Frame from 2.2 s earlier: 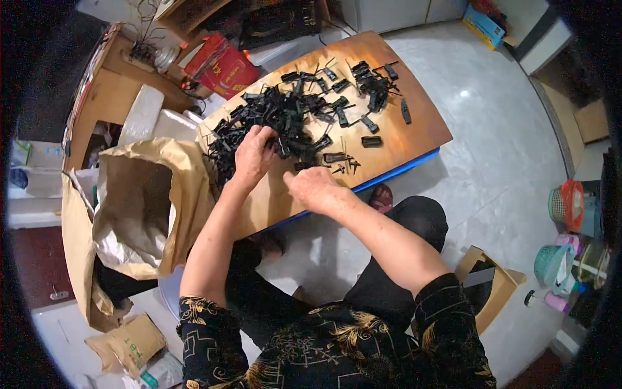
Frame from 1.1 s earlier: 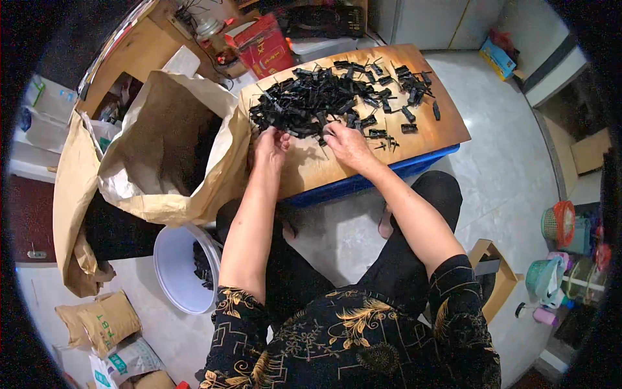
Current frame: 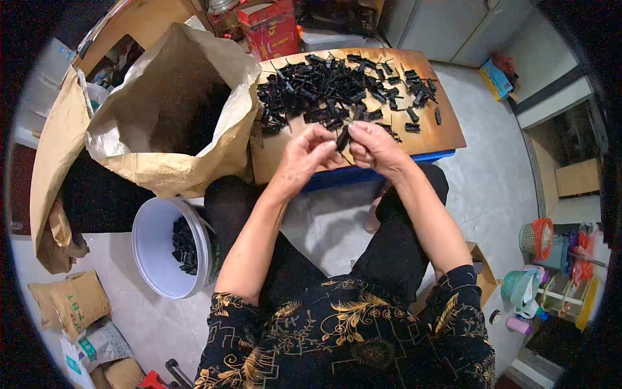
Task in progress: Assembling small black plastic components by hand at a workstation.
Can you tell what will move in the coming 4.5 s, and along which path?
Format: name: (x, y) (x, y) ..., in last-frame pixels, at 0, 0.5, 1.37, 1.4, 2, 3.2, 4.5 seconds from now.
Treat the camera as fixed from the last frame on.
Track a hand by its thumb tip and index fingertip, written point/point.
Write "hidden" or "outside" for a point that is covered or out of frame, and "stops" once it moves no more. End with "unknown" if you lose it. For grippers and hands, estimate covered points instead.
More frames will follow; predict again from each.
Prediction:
small metal blade: (350, 124) (339, 150) (327, 165) (327, 165) (333, 144) (333, 152) (320, 155)
black plastic component: (342, 140) (337, 164) (322, 164) (321, 165) (311, 146) (326, 161) (315, 155)
left hand: (333, 143)/(333, 141) (344, 177)/(338, 148) (331, 172)/(323, 161) (330, 172)/(322, 161) (323, 150)/(316, 137) (328, 171)/(329, 152) (317, 161)/(318, 146)
right hand: (350, 124)/(354, 138) (339, 156)/(330, 162) (330, 167)/(333, 174) (330, 167)/(332, 173) (335, 147)/(333, 146) (334, 155)/(326, 158) (321, 153)/(313, 155)

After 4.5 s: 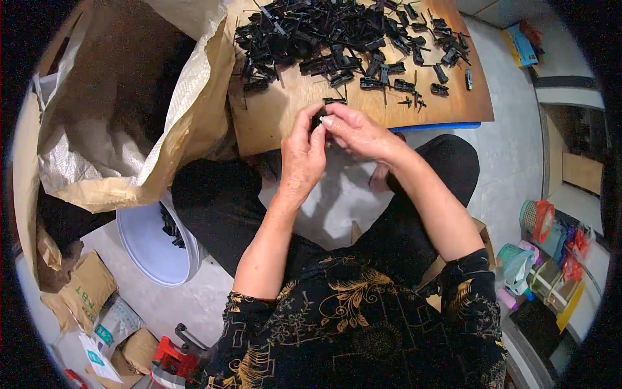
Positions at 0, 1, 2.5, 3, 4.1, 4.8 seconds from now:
small metal blade: (324, 120) (345, 84) (335, 116) (331, 117) (348, 119) (344, 122)
black plastic component: (317, 119) hidden hidden hidden (301, 165) hidden
black plastic component: (334, 100) (337, 85) (326, 113) (327, 116) (316, 126) (330, 137)
left hand: (320, 127)/(320, 106) (333, 126)/(307, 96) (329, 127)/(327, 107) (327, 126)/(326, 106) (311, 132)/(308, 109) (340, 150)/(336, 122)
right hand: (325, 118)/(314, 118) (342, 93)/(342, 97) (339, 119)/(325, 113) (332, 117)/(321, 111) (339, 127)/(335, 130) (333, 127)/(330, 135)

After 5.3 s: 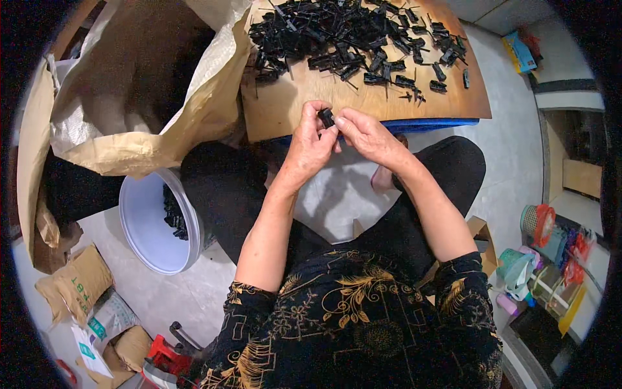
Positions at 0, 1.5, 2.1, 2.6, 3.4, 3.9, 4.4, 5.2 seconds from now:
small metal blade: (336, 119) hidden hidden (344, 128) (337, 117) (334, 114) (356, 109) (358, 119)
black plastic component: hidden hidden (344, 99) (328, 110) (333, 114) (332, 113) (317, 108) (344, 131)
left hand: (337, 127)/(331, 108) (155, 196)/(142, 186) (341, 107)/(346, 93) (328, 119)/(326, 98) (337, 125)/(335, 105) (329, 121)/(333, 103) (320, 111)/(315, 93) (354, 143)/(353, 116)
right hand: (338, 121)/(339, 134) (390, 83)/(393, 82) (361, 122)/(351, 108) (349, 133)/(342, 121) (341, 118)/(330, 109) (334, 116)/(326, 112) (349, 117)/(346, 117) (348, 128)/(345, 132)

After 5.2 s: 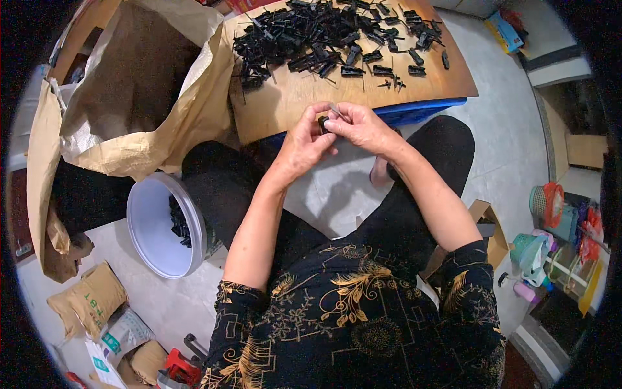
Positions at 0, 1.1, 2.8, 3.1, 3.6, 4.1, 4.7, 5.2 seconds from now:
small metal blade: (335, 110) (334, 88) (334, 115) (326, 119) (321, 120) (324, 102) (334, 110) (342, 108)
black plastic component: (324, 124) (287, 106) hidden hidden hidden hidden (309, 153) hidden
black plastic component: hidden hidden (313, 113) (316, 118) (316, 121) (302, 103) (325, 125) (328, 121)
left hand: (335, 134)/(331, 109) (299, 98)/(298, 103) (325, 114)/(316, 97) (331, 123)/(321, 112) (326, 126)/(317, 114) (316, 105)/(308, 93) (325, 119)/(336, 105) (334, 128)/(337, 106)
right hand: (326, 119)/(326, 124) (330, 94)/(337, 92) (336, 109)/(334, 117) (329, 120)/(333, 127) (324, 121)/(329, 127) (325, 105)/(323, 107) (334, 112)/(328, 113) (332, 114)/(328, 116)

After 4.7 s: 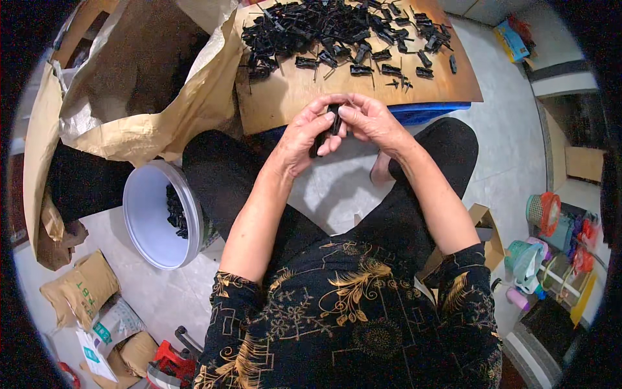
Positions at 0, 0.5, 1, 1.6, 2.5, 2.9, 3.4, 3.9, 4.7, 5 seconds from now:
small metal blade: (343, 105) (351, 103) (337, 105) (328, 103) (373, 64) (376, 67) (341, 105) (338, 118) (324, 127) (323, 128)
black plastic component: (333, 119) (336, 115) (332, 103) (325, 102) (162, 176) (148, 201) hidden hidden hidden hidden
black plastic component: (361, 70) (361, 70) (361, 70) (361, 70) (361, 70) (339, 90) (313, 116) (328, 132) (320, 131) (320, 134)
left hand: (335, 113)/(346, 100) (342, 123)/(346, 101) (334, 114)/(334, 96) (326, 112)/(325, 95) (166, 183)/(160, 164) (152, 206)/(144, 196) (333, 141)/(299, 103) (340, 143)/(329, 116) (328, 136)/(320, 122) (325, 140)/(317, 123)
right hand: (343, 107)/(337, 107) (341, 108)/(336, 111) (340, 106)/(330, 104) (330, 101)/(322, 102) (371, 83)/(375, 72) (372, 74)/(373, 70) (334, 117)/(335, 128) (329, 127)/(335, 136) (328, 129)/(331, 134) (325, 131)/(328, 134)

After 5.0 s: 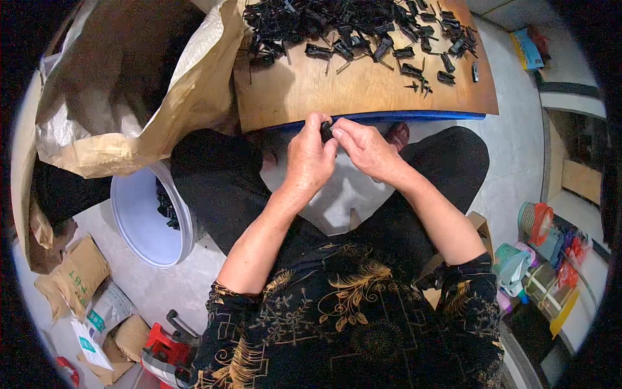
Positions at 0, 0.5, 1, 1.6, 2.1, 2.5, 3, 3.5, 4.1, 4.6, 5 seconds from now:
small metal blade: (332, 129) (336, 118) (363, 118) (357, 119) (354, 116) (337, 118) (336, 115) (373, 82) (406, 55) (353, 115) (351, 122)
black plastic component: (326, 130) (308, 108) (333, 124) (338, 136) (338, 130) (332, 115) (331, 116) (320, 111) (327, 152) hidden hidden
black plastic component: (411, 71) (411, 71) (411, 71) (411, 71) (411, 71) (411, 71) (411, 71) (411, 71) (405, 74) (342, 123) (338, 128)
left hand: (334, 142)/(326, 123) (320, 118)/(315, 100) (333, 131)/(339, 109) (341, 137)/(351, 123) (344, 143)/(347, 118) (336, 125)/(336, 103) (334, 123)/(334, 100) (330, 122)/(326, 100) (334, 123)/(337, 121) (362, 147)/(345, 108) (357, 139)/(347, 120)
right hand: (335, 133)/(337, 136) (343, 118)/(340, 116) (352, 125)/(347, 122) (347, 132)/(340, 132) (342, 129)/(341, 130) (343, 118)/(337, 129) (340, 115)/(329, 115) (350, 111)/(351, 99) (396, 60)/(405, 67) (347, 127)/(342, 123) (356, 119)/(348, 127)

